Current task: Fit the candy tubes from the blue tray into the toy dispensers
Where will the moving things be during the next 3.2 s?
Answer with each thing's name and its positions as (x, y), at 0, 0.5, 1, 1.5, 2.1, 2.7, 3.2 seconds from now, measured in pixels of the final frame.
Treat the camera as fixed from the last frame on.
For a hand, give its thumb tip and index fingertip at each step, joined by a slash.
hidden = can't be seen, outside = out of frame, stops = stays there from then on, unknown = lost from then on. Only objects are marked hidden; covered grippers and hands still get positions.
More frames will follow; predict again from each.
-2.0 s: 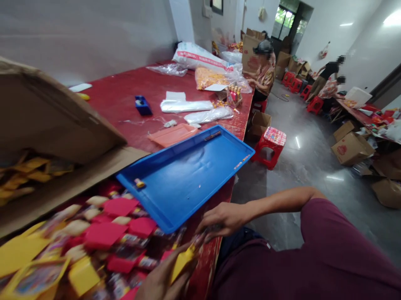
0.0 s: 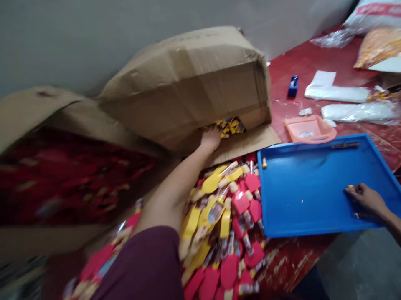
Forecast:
yellow toy dispenser: hidden (191, 171) outside outside outside outside hidden
clear candy tube: (355, 189) outside hidden hidden hidden outside hidden
left hand: (133, 138)/(136, 132) (140, 141)/(133, 141) outside/(181, 297) outside outside outside unknown
right hand: (258, 189)/(267, 194) (268, 177)/(267, 189) outside/(221, 289) outside outside outside outside

